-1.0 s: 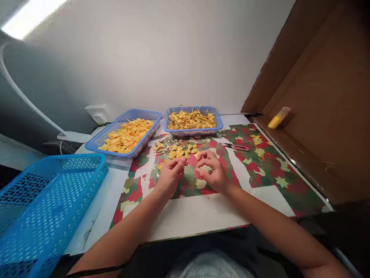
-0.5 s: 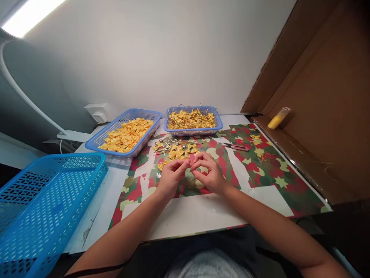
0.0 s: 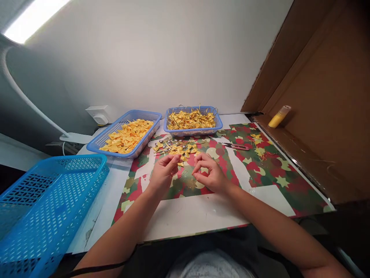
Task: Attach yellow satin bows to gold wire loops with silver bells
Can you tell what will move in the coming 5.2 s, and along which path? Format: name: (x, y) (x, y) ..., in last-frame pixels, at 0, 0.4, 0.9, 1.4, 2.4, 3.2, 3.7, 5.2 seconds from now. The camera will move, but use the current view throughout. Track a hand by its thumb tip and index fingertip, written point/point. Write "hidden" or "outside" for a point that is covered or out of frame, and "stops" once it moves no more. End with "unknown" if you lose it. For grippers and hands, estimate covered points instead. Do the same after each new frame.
sewing needle with yellow thread: (191, 171) (195, 184) (206, 154) (211, 151) (201, 154) (201, 160) stops
yellow satin bow: (161, 166) (161, 166) (161, 166) (165, 163) (197, 152) stops
left hand: (181, 155)/(181, 158) (200, 196)/(195, 204) (202, 215)/(206, 218) (165, 161)/(165, 160) (198, 151)/(193, 152) (196, 156)/(196, 154) stops
right hand: (194, 174)/(196, 177) (189, 173)/(184, 192) (207, 147)/(210, 157) (213, 148)/(206, 155) (201, 153)/(201, 155) (202, 161)/(202, 164) stops

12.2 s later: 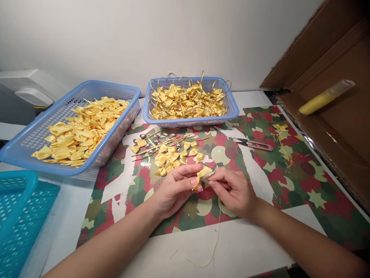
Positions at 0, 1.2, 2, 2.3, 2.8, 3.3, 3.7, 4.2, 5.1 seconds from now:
sewing needle with yellow thread: (207, 178) (207, 182) (205, 181) (205, 181) (205, 182) (205, 177) (211, 181) hidden (272, 175)
yellow satin bow: (201, 176) (201, 179) (200, 177) (201, 178) (203, 179) (203, 177) (212, 194) (211, 199) (196, 191)
left hand: (200, 182)/(201, 167) (203, 185)/(203, 171) (202, 182)/(200, 170) (203, 184)/(201, 170) (206, 184)/(204, 172) (205, 182)/(203, 168) (214, 188)/(219, 176) (207, 198)/(212, 183) (142, 163)/(148, 158)
right hand: (213, 182)/(212, 189) (210, 184)/(209, 190) (207, 180)/(207, 187) (206, 181)/(207, 187) (205, 181)/(204, 187) (207, 177)/(206, 184) (213, 180)/(208, 187) unknown

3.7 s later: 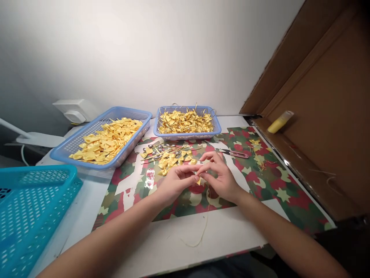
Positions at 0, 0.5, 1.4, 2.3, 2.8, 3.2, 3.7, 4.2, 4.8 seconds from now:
sewing needle with yellow thread: (199, 173) hidden (224, 155) (194, 176) (195, 179) (194, 183) (194, 185) (226, 161) (253, 154)
yellow satin bow: (199, 178) (200, 188) (189, 182) (189, 182) hidden hidden hidden (193, 178) (191, 176)
silver bell with gold wire loop: hidden hidden (149, 155) (187, 171) (192, 178) (192, 183) hidden hidden hidden
left hand: (202, 177)/(205, 171) (198, 189)/(202, 180) (151, 164)/(155, 162) (187, 170)/(191, 172) (194, 181)/(196, 175) (192, 185)/(195, 182) (192, 184)/(192, 186) (188, 182)/(186, 181) (187, 180)/(188, 180)

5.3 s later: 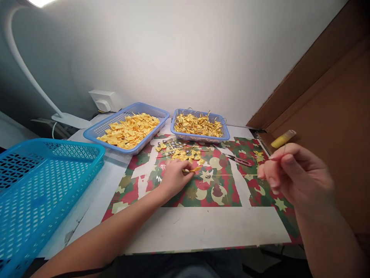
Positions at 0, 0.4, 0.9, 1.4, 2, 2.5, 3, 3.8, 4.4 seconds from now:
sewing needle with yellow thread: (277, 157) (216, 175) (210, 172) (208, 175) (207, 177) (206, 176) (206, 176) (206, 176) (209, 162)
yellow satin bow: (194, 170) (200, 171) (205, 173) (203, 173) (204, 176) (204, 176) (203, 178) (202, 177) (205, 172)
left hand: (193, 172)/(192, 173) (202, 172)/(202, 172) (205, 172)/(201, 177) (204, 172)/(200, 173) (204, 176)/(199, 177) (204, 176)/(200, 178) (203, 177)/(199, 179) (200, 177)/(197, 178) (203, 174)/(202, 181)
right hand: (281, 158)/(269, 164) (219, 174)/(214, 176) (210, 168)/(210, 176) (210, 176)/(216, 185) (208, 178)/(214, 186) (208, 178)/(215, 186) (208, 178)/(215, 185) (205, 184)/(211, 181) (211, 162)/(208, 168)

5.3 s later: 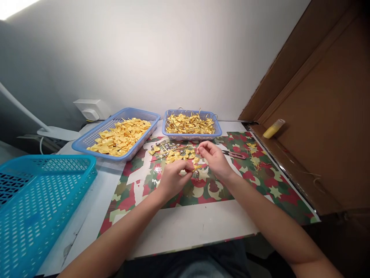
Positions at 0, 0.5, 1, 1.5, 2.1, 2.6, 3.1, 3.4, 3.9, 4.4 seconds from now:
sewing needle with yellow thread: (199, 147) (278, 77) (199, 174) (200, 180) (244, 126) (228, 134) (212, 141) (204, 145) (186, 158) (207, 159)
yellow satin bow: (195, 166) (194, 166) (196, 171) (195, 171) (199, 184) (207, 187) (215, 190) stops
left hand: (190, 170)/(193, 172) (194, 170)/(195, 170) (198, 172)/(196, 175) (199, 170)/(200, 177) (197, 187)/(197, 189) (211, 198)/(210, 199) (204, 179)/(204, 176) (188, 166)/(191, 161) (181, 165)/(182, 162) (185, 161)/(186, 160)
right hand: (197, 146)/(198, 151) (268, 82)/(272, 92) (197, 178)/(198, 174) (199, 179)/(197, 183) (242, 128)/(245, 126) unknown

